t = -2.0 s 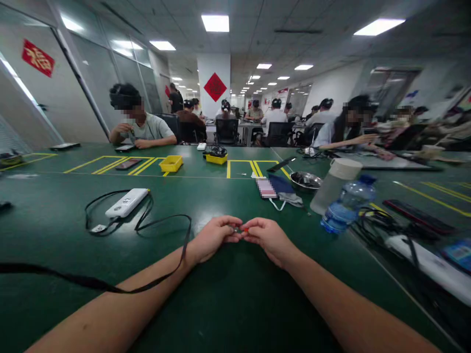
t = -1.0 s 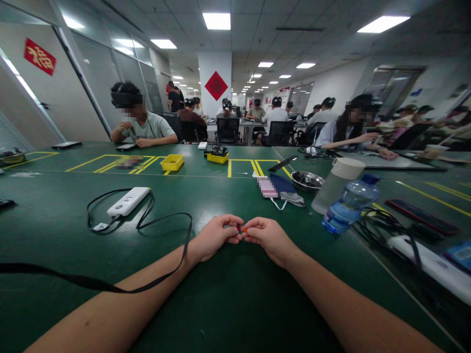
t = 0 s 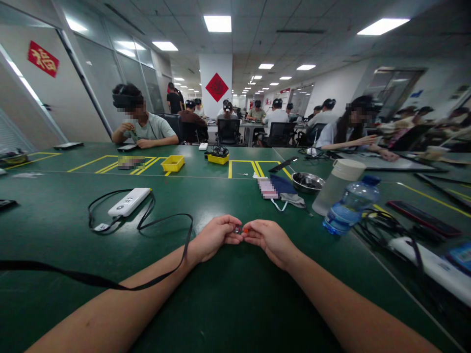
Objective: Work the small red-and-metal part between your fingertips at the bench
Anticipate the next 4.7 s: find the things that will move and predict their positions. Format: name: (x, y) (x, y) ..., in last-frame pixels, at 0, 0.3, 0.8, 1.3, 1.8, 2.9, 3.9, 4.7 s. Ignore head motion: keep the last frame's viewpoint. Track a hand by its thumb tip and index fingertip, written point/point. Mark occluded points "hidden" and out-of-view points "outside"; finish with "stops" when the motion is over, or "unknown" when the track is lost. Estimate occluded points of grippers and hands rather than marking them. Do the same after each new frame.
left hand: (237, 229)/(241, 225) (236, 230)/(241, 225) (239, 235)/(243, 225) (240, 235)/(244, 226) (238, 234)/(244, 226) (239, 235)/(242, 225) (239, 239)/(244, 228) (241, 234)/(245, 226)

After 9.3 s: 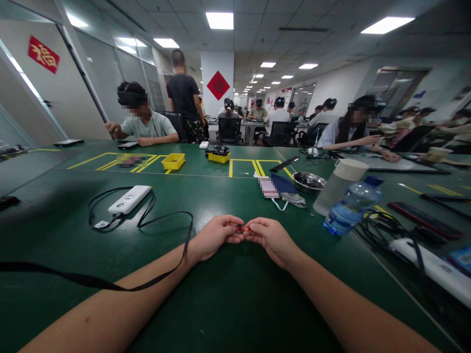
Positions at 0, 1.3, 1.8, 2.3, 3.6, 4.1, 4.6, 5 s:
right hand: (250, 227)/(249, 228) (250, 231)/(249, 228) (247, 234)/(247, 220) (248, 232)/(246, 219) (255, 225)/(254, 220) (256, 222)/(255, 218) (249, 231)/(248, 225) (246, 234)/(247, 230)

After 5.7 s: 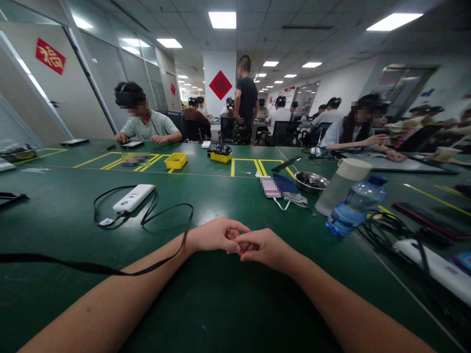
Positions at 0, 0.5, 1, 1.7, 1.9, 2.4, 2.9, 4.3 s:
small red-and-metal part: (241, 252) (243, 236) hidden hidden hidden hidden hidden (240, 228)
left hand: (240, 253)/(253, 236) (242, 225)/(252, 227) (239, 222)/(242, 227) (220, 211)/(220, 213) (182, 203)/(182, 205) (161, 205)/(161, 204) (234, 226)/(228, 213) (240, 234)/(243, 228)
right hand: (242, 260)/(233, 250) (245, 245)/(241, 233) (244, 235)/(244, 223) (247, 236)/(245, 239) (247, 238)/(245, 242) (246, 238)/(245, 242) (247, 239)/(246, 243) (249, 229)/(249, 223)

